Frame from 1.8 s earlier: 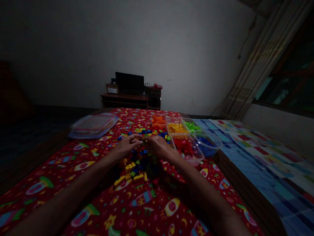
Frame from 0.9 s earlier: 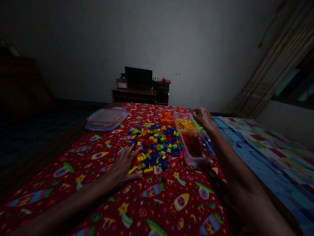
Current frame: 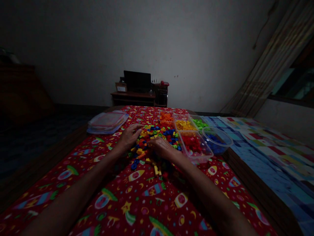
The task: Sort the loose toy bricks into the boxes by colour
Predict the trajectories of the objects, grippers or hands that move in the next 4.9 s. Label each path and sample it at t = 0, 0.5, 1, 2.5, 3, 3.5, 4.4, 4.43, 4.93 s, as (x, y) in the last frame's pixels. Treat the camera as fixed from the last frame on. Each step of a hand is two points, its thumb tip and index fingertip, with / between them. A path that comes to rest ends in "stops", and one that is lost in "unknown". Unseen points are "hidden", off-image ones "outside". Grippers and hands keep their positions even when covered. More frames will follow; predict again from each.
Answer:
small yellow brick: hidden (155, 138) (166, 133) hidden hidden hidden hidden hidden hidden
left hand: (144, 130)/(146, 128) (155, 140)/(155, 142) (152, 137)/(150, 141) (138, 144)/(140, 142) (138, 153)/(142, 152) (147, 142)/(146, 145) (143, 134)/(142, 137) (142, 134)/(141, 137) (127, 134)/(127, 136)
right hand: (152, 148)/(149, 149) (155, 142)/(153, 140) (165, 133)/(165, 132) unknown

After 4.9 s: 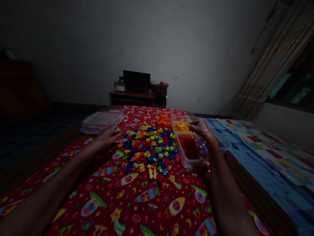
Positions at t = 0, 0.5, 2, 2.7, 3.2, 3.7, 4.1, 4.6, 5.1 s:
left hand: (122, 135)/(122, 137) (124, 149)/(128, 144) (138, 152)/(143, 141) (142, 152)/(144, 144) (144, 152)/(149, 139) (144, 153)/(151, 139) (144, 153)/(152, 137) (141, 149)/(147, 136) (140, 146)/(144, 134)
right hand: (189, 126)/(188, 130) (185, 122)/(184, 118) (144, 150)/(142, 145) (146, 153)/(147, 151) (141, 149)/(147, 151) (143, 150)/(146, 147) (145, 148)/(145, 148) (180, 116)/(183, 121) (187, 112)/(186, 112)

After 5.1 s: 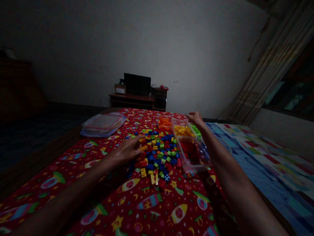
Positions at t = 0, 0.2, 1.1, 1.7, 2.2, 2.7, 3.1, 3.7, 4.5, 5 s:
left hand: (142, 151)/(146, 138) (142, 149)/(146, 136) (138, 153)/(136, 153) (145, 149)/(143, 152) (144, 150)/(143, 152) (141, 165)/(138, 163) (142, 164)/(140, 160) (147, 149)/(146, 147) (148, 147)/(148, 147) (142, 144)/(144, 144)
right hand: (188, 116)/(187, 117) (178, 121)/(174, 121) (158, 147)/(161, 152) (168, 132)/(167, 137) (160, 146)/(159, 145) (159, 146)/(159, 147) (157, 148)/(157, 148) (157, 152)/(151, 145) (183, 124)/(185, 128) (186, 122)/(188, 121)

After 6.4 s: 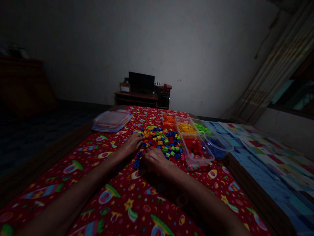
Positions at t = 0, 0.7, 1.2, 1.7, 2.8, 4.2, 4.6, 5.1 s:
small orange brick: hidden (164, 136) (177, 127) (172, 115) hidden hidden hidden hidden
left hand: (142, 142)/(146, 141) (145, 144)/(146, 143) (146, 145)/(146, 144) (147, 135)/(144, 133) (147, 134)/(145, 131) unknown
right hand: (144, 162)/(145, 162) (165, 138)/(163, 136) (177, 126)/(176, 126) (171, 114)/(170, 119) (169, 114)/(168, 114) (162, 129)/(163, 135) (161, 140)/(156, 136) (159, 140)/(155, 138)

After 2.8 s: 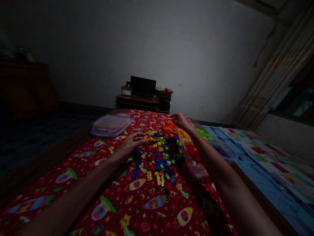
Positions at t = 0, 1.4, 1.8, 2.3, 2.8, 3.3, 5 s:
right hand: (171, 120)/(170, 119) (164, 135)/(164, 141) (162, 147)/(156, 142) (160, 146)/(156, 144) (162, 147)/(160, 150) (167, 144)/(163, 145) unknown

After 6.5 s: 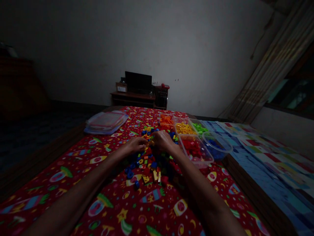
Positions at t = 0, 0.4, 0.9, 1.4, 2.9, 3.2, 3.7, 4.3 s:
small yellow brick: hidden hidden hidden hidden hidden (155, 138) (178, 124) hidden
left hand: (146, 147)/(148, 146) (145, 149)/(147, 149) (147, 144)/(145, 146) (145, 146)/(144, 148) (146, 144)/(145, 147) (146, 140)/(143, 145) (147, 141)/(144, 145) (152, 137)/(150, 142)
right hand: (154, 140)/(152, 139) (152, 142)/(150, 140) (157, 141)/(156, 141) (169, 129)/(173, 135) (154, 142)/(152, 141) (154, 142)/(152, 141) (179, 124)/(178, 127) (153, 140)/(152, 140)

